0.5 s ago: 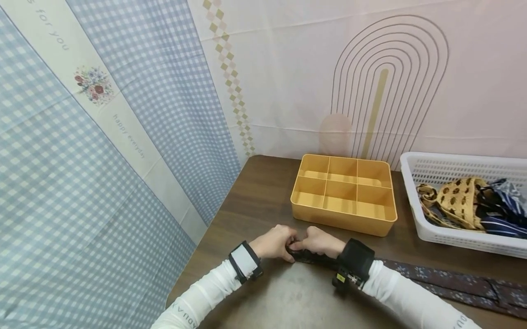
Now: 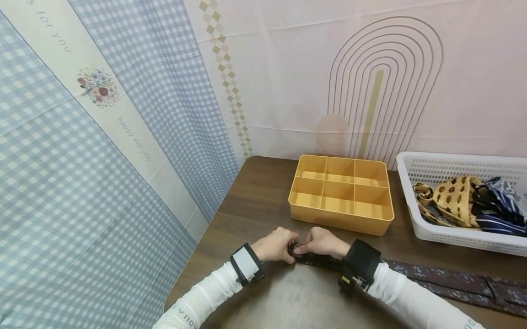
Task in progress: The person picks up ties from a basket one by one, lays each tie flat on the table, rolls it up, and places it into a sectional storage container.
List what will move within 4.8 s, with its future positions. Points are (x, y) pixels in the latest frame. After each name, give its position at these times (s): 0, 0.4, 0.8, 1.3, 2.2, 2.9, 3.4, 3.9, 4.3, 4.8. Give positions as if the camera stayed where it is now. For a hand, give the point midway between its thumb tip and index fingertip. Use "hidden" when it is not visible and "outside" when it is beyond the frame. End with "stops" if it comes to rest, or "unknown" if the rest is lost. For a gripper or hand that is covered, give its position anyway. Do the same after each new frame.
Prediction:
left hand: (296, 254) (299, 255) (297, 255) (299, 253) (308, 257) (307, 256) (308, 258) (307, 260) (313, 261) (314, 263)
right hand: (305, 250) (306, 249) (306, 249) (306, 247) (317, 251) (315, 252) (316, 254) (315, 252) (321, 254) (326, 258)

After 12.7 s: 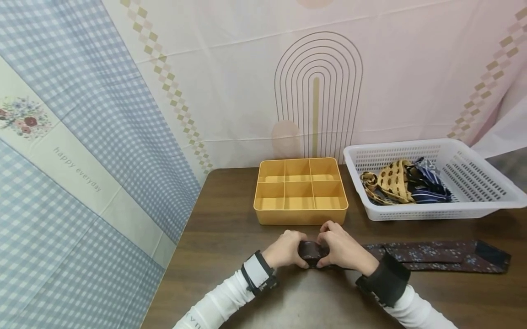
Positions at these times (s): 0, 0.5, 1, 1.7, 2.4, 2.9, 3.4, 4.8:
right hand: (320, 257) (322, 258) (311, 251) (320, 252) (325, 256) (314, 247) (321, 250) (321, 252)

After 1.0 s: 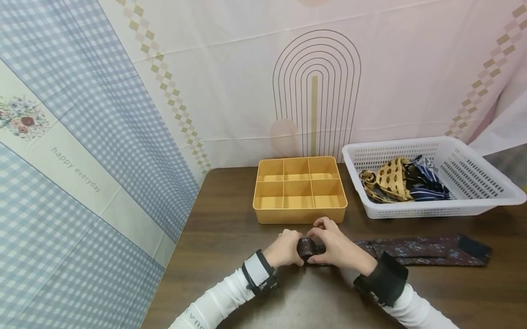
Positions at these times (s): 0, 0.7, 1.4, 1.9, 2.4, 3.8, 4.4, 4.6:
dark brown floral tie: (307, 249) (312, 248) (317, 248) (310, 246) (314, 248) (315, 250) (320, 253) (321, 253)
left hand: (305, 255) (309, 252) (318, 253) (309, 252) (312, 251) (314, 253) (317, 256) (319, 258)
right hand: (311, 250) (320, 251) (325, 255) (314, 245) (321, 249) (320, 250) (329, 256) (332, 259)

